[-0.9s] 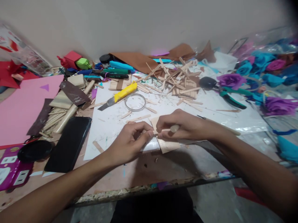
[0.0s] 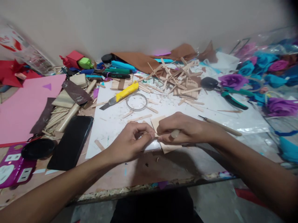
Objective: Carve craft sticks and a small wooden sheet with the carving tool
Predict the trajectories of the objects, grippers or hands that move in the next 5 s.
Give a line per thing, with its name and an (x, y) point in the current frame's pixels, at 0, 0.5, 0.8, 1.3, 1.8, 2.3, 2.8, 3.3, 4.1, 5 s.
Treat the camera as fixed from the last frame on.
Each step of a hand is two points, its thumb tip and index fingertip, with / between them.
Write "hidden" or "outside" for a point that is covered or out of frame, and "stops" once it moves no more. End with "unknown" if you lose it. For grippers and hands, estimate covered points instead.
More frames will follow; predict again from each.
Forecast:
wooden-handled carving tool: (175, 134) (176, 134) (177, 132) (176, 130) (166, 129) (167, 130) (172, 125) (174, 127) (174, 128) (172, 129)
wooden craft stick: (156, 135) (155, 134) (154, 132) (154, 128) (154, 128) (153, 127) (159, 128) (159, 127) (158, 131) (157, 132)
left hand: (154, 134)/(154, 142) (154, 132)/(152, 141) (154, 131)/(151, 139) (154, 128)/(151, 136) (154, 129)/(151, 137) (153, 128)/(150, 136) (155, 130)/(154, 136) (155, 131)/(155, 133) (156, 132)/(157, 135) (156, 132)/(156, 137)
right hand: (163, 139)/(168, 140) (165, 138)/(164, 141) (161, 136)/(158, 134) (159, 133)/(160, 130) (160, 132)/(159, 128) (159, 131)/(159, 128) (159, 133)/(161, 129) (161, 131)/(161, 129) (164, 138)/(163, 136) (165, 139)/(163, 140)

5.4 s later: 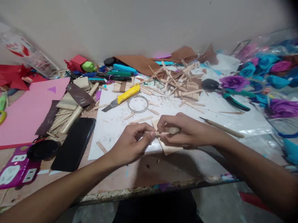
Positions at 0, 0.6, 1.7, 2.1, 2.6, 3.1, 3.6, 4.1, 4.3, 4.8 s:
wooden-handled carving tool: (173, 131) (176, 129) (178, 126) (176, 127) (175, 125) (168, 131) (168, 134) (173, 127) stops
wooden craft stick: (158, 134) (159, 132) (157, 129) (157, 130) (155, 129) (157, 132) (158, 133) (159, 128) (158, 128) (159, 131)
left hand: (158, 133)/(157, 138) (157, 133)/(156, 138) (156, 132)/(154, 131) (155, 133)/(153, 130) (157, 133)/(156, 131) (158, 133)/(156, 139) (158, 132)/(156, 141) (157, 130)/(155, 136) (156, 131)/(157, 132) (159, 135)/(159, 137)
right hand: (165, 139)/(162, 136) (163, 138)/(160, 135) (163, 135)/(161, 132) (163, 134)/(160, 131) (163, 131)/(157, 128) (160, 135)/(161, 137) (160, 136)/(163, 138) (162, 131)/(163, 130) (161, 130)/(163, 130) (163, 134)/(164, 135)

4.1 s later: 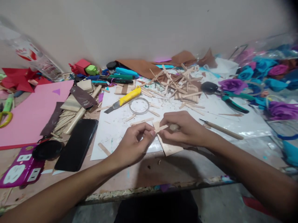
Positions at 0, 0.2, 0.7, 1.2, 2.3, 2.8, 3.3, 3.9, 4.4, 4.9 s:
wooden-handled carving tool: (173, 128) (174, 127) (173, 128) (174, 129) (174, 132) (201, 112) (191, 116) (193, 120) (195, 125) (194, 123)
wooden craft stick: (160, 129) (158, 129) (160, 132) (161, 131) (163, 136) (166, 134) (165, 134) (167, 131) stops
left hand: (157, 131)/(156, 137) (157, 132)/(158, 133) (159, 135)/(160, 138) (159, 137)/(158, 139) (158, 147)/(164, 141) (162, 160)/(171, 145) (161, 163)/(169, 147) (160, 162)/(174, 149) stops
right hand: (162, 132)/(163, 131) (162, 131)/(163, 131) (163, 135)/(165, 136) (162, 133)/(163, 135) (172, 139)/(184, 141) (245, 74)/(206, 122) (221, 79)/(199, 123) (217, 85)/(202, 125) (206, 116)/(207, 130) (203, 110)/(205, 129)

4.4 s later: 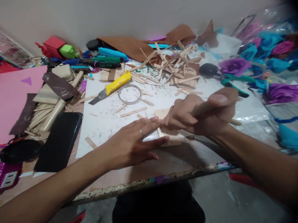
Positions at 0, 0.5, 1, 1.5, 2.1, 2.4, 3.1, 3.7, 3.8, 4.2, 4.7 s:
wooden-handled carving tool: (193, 113) (192, 111) (191, 114) (186, 116) (184, 102) (185, 99) (190, 112) (184, 117) (183, 116) (185, 105) (182, 101)
right hand: (210, 99)/(206, 119) (206, 92)/(204, 117) (196, 97)/(206, 122) (197, 95)/(197, 121) (205, 59)/(195, 108) (199, 57)/(192, 106) (207, 87)/(201, 119) (190, 97)/(197, 125) (193, 91)/(196, 124) (205, 60)/(195, 112) (197, 54)/(188, 105)

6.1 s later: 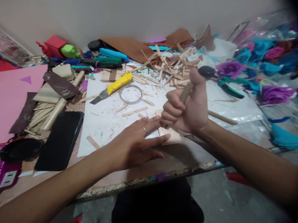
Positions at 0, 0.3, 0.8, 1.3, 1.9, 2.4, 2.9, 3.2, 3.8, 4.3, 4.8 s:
wooden-handled carving tool: (183, 99) (187, 101) (188, 104) (188, 111) (188, 111) (187, 111) (185, 115) (183, 115) (197, 95) (189, 95) (191, 98)
wooden craft stick: (161, 121) (160, 120) (161, 120) (161, 119) (162, 120) (161, 120) (161, 120) (159, 120) (161, 126) stops
right hand: (206, 57)/(187, 107) (218, 54)/(191, 107) (224, 59)/(193, 114) (225, 74)/(195, 119) (222, 72)/(197, 119) (219, 74)/(196, 118) (210, 88)/(195, 123) (197, 93)/(191, 122) (260, 33)/(204, 109) (228, 52)/(194, 102) (217, 58)/(199, 103)

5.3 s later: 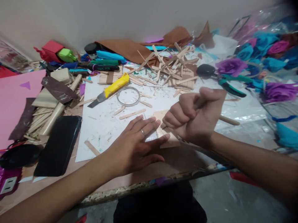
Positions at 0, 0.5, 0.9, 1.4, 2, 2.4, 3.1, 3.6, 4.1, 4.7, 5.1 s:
wooden-handled carving tool: (190, 108) (191, 106) (190, 98) (186, 104) (178, 110) (178, 114) (215, 95) (210, 100) (203, 97) (187, 103) (190, 102)
left hand: (160, 158)/(168, 139) (159, 158)/(168, 139) (159, 158)/(169, 138) (161, 160)/(168, 139) (164, 161)/(169, 137) (165, 161)/(169, 138) (160, 151)/(167, 140) (155, 142)/(157, 139) (151, 125)/(149, 134) (154, 127)/(151, 120) (148, 131)/(156, 124)
right hand: (219, 69)/(197, 115) (220, 68)/(197, 114) (221, 48)/(193, 95) (224, 55)/(194, 114) (207, 67)/(184, 119) (209, 79)/(182, 125) unknown

